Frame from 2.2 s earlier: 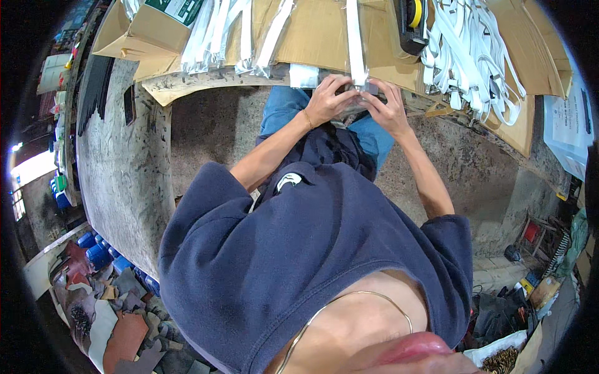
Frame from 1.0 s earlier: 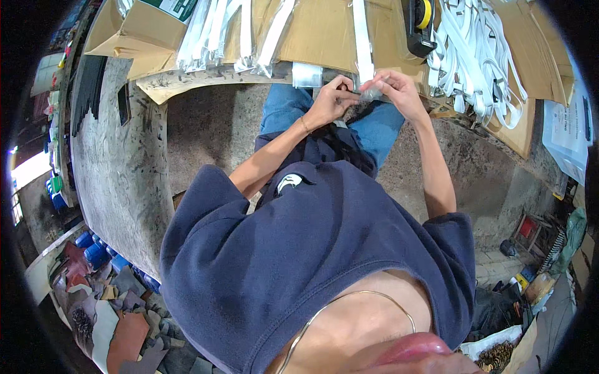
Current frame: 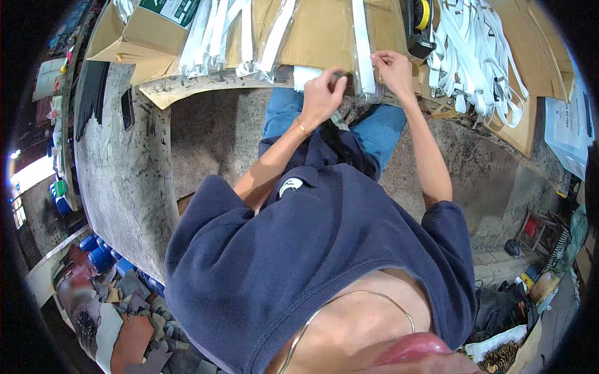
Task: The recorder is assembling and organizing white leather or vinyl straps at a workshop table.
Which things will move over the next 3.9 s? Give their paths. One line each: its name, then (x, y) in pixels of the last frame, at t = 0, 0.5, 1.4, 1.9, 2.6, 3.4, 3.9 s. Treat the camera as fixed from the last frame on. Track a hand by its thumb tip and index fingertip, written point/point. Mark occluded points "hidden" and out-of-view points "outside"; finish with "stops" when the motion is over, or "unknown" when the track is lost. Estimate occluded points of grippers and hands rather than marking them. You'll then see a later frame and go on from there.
white Y-shaped suspender strap in clear plastic sleeves: (362, 45) (360, 34) (362, 32) stops
left hand: (347, 82)/(343, 70) (366, 77)/(369, 68) (368, 80)/(370, 71) stops
right hand: (371, 57)/(373, 57) (416, 58)/(419, 57) (433, 52)/(436, 52) (429, 60)/(434, 53) (383, 46)/(382, 46) (373, 48)/(372, 52) (369, 55)/(379, 47)

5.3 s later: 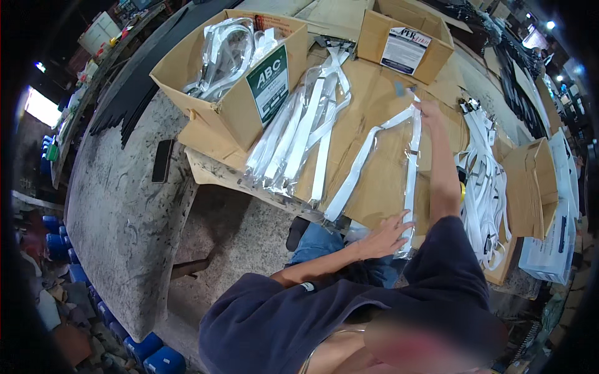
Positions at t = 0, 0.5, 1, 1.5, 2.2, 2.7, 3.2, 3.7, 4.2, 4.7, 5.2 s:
white Y-shaped suspender strap in clear plastic sleeves: (414, 145) (452, 152) (480, 144) (492, 149) (483, 137) (463, 133) (439, 114) (407, 52) (449, 91) (478, 118) (463, 145)
left hand: (406, 241)/(411, 226) (404, 128)/(388, 90) (528, 16)/outside (497, 143)/(484, 106) (499, 174)/(490, 146) (469, 180)/(480, 137) (418, 196)/(452, 114) (448, 34)/(415, 3) (451, 21)/(431, 15) (470, 14)/(467, 16) outside
right hand: (413, 99)/(411, 99) (501, 73)/(481, 41) (508, 46)/(487, 12) unknown

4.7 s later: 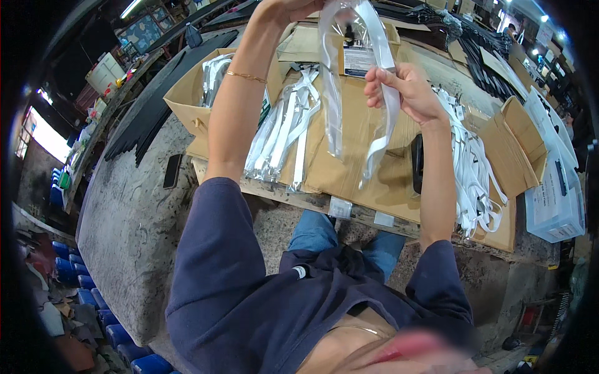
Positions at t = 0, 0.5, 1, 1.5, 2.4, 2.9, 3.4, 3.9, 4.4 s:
white Y-shaped suspender strap in clear plastic sleeves: (382, 56) (389, 84) (388, 89) (333, 63) (337, 43) (352, 41) (325, 44) (291, 49) (323, 64)
left hand: outside outside outside outside outside outside (340, 21)/(336, 14) (304, 138)/(328, 100) (321, 169)/(324, 152)
right hand: (379, 72)/(368, 78) (392, 145)/(387, 147) (406, 165)/(401, 158) (336, 35)/(349, 17) (346, 38)/(348, 34) (335, 26)/(329, 22) outside outside outside

